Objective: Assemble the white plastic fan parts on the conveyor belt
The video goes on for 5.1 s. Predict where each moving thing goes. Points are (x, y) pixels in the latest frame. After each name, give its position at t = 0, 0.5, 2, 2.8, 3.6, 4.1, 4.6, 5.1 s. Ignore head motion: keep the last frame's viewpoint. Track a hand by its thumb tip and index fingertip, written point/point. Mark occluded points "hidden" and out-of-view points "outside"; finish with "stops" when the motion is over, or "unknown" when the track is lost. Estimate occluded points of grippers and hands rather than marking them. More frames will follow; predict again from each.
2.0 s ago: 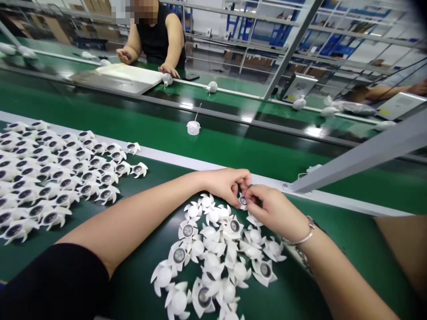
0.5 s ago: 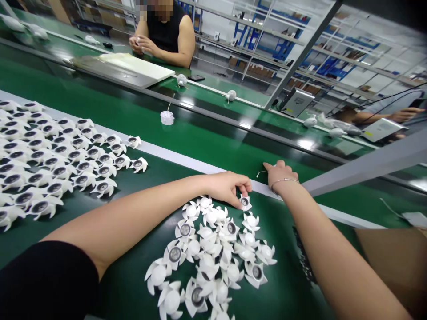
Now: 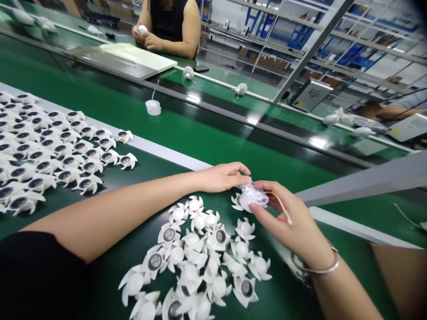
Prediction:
white plastic fan blade: (245, 229) (245, 229) (243, 201) (241, 197) (241, 196) (241, 196) (241, 195) hidden
round white fan housing with wire: (254, 197) (252, 200) (162, 109) stops
round white fan housing with wire: outside outside outside outside (376, 205) (359, 197) (308, 204) (245, 194)
left hand: (252, 180)/(249, 177) (252, 200)/(254, 185) (256, 200)/(255, 202) (237, 204)/(242, 196) (238, 203)/(245, 194) (242, 207)/(246, 194) (249, 187)/(247, 185) (249, 191)/(245, 184)
right hand: (253, 204)/(253, 191) (247, 213)/(248, 211) (300, 273)/(298, 277) (244, 197)/(245, 201) (388, 210)/(393, 218) (348, 192)/(346, 189) (304, 207)/(307, 206) (247, 204)/(244, 199)

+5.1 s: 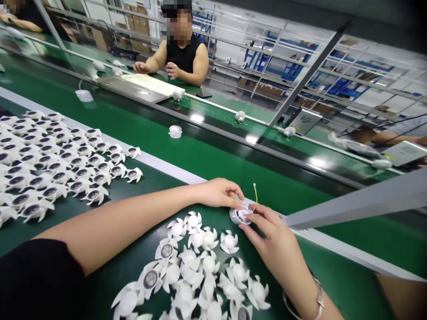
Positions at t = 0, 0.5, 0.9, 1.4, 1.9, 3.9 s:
white plastic fan blade: (229, 241) (229, 241) (233, 242) (240, 218) (238, 226) hidden
round white fan housing with wire: (242, 212) (265, 210) (164, 136) stops
left hand: (246, 209)/(243, 202) (246, 223)/(235, 213) (232, 255)/(241, 243) (239, 226)/(245, 226) (231, 238)/(240, 224) (230, 235)/(241, 227)
right hand: (245, 222)/(242, 217) (267, 220)/(266, 206) (308, 288)/(308, 303) (305, 290)/(301, 305) (291, 274)/(292, 284) unknown

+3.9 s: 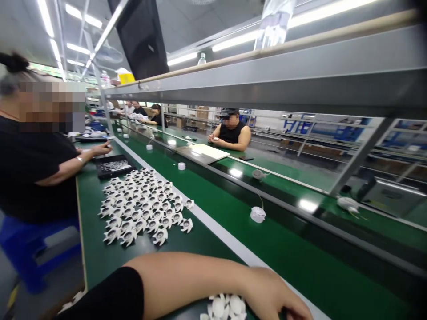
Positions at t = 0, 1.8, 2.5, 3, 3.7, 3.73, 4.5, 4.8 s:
round white fan housing with wire: hidden hidden outside outside (315, 265) stops
left hand: outside outside outside/(317, 314) (316, 312)/(304, 293) outside outside outside outside

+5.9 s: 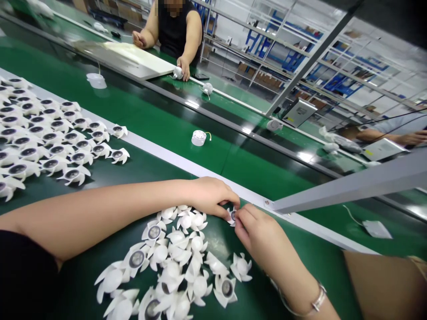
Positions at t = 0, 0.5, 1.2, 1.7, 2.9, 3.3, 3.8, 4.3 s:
white plastic fan blade: (217, 265) (217, 265) (217, 265) (217, 265) (217, 265) (217, 265) (217, 265) (231, 254)
round white fan housing with wire: (377, 229) (377, 229) (377, 229) (377, 229) (305, 230) (239, 216) (243, 200) (187, 142)
left hand: (229, 220)/(235, 212) (228, 221)/(234, 212) (228, 220)/(235, 211) (230, 220)/(236, 211) (227, 222)/(237, 210) (239, 214)/(241, 199) (245, 230)/(229, 214) (227, 256)/(237, 257)
right hand: (239, 221)/(236, 223) (319, 219)/(322, 228) (318, 211)/(317, 219) (315, 209)/(316, 214) (281, 244)/(290, 231) (241, 229)/(235, 220) (254, 220)/(252, 204) (280, 264)/(280, 278)

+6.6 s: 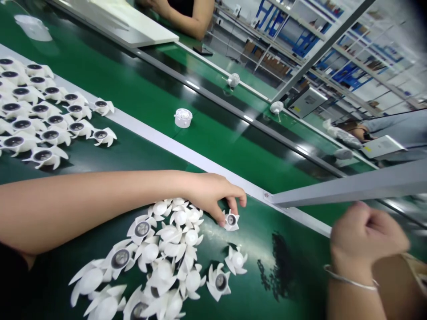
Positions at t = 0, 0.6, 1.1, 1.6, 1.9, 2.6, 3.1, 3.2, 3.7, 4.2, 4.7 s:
white plastic fan blade: (231, 220) (233, 223) (232, 222) (232, 219) (234, 222) (233, 221) (233, 221) (233, 223) (234, 221) (233, 215) (235, 202)
round white fan housing with wire: (409, 234) (409, 234) (409, 234) (409, 234) (409, 234) (409, 234) (409, 234) (409, 234) (360, 201) (389, 217) hidden
left hand: (224, 228)/(244, 211) (226, 239)/(246, 215) (224, 237)/(243, 213) (221, 226)/(242, 210) (225, 230)/(243, 212) (222, 240)/(242, 215) (226, 238)/(243, 214) (225, 236)/(242, 214) (227, 233)/(243, 214) (229, 229)/(242, 210) (228, 215)/(242, 197)

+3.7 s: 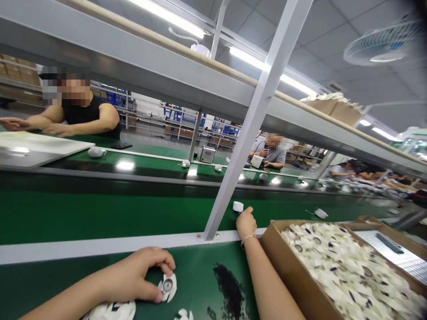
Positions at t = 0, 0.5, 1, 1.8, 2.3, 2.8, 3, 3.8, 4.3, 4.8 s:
white plastic fan blade: (167, 285) (166, 279) (168, 263) hidden hidden (156, 275) (156, 275) (156, 275) hidden hidden
round white fan housing with wire: (238, 207) (231, 213) (175, 241) (94, 286) (106, 282) (135, 263) (136, 264) (120, 276) (116, 285) (125, 281)
left hand: (158, 302)/(174, 271) (160, 296)/(172, 268) (160, 283)/(172, 255) (157, 285)/(172, 252) (159, 284)/(170, 251) (153, 274)/(160, 251) (154, 277)/(162, 251) (151, 219)/(158, 228) (152, 278)/(163, 258) (153, 280)/(167, 260)
right hand: (238, 212)/(244, 211) (251, 193)/(259, 191) (217, 206)/(219, 203) (176, 246)/(172, 248) (185, 266)/(179, 274) (166, 254)/(171, 255) (164, 261)/(176, 268) (163, 261)/(168, 268) (166, 265)/(170, 274) (167, 269)/(170, 277)

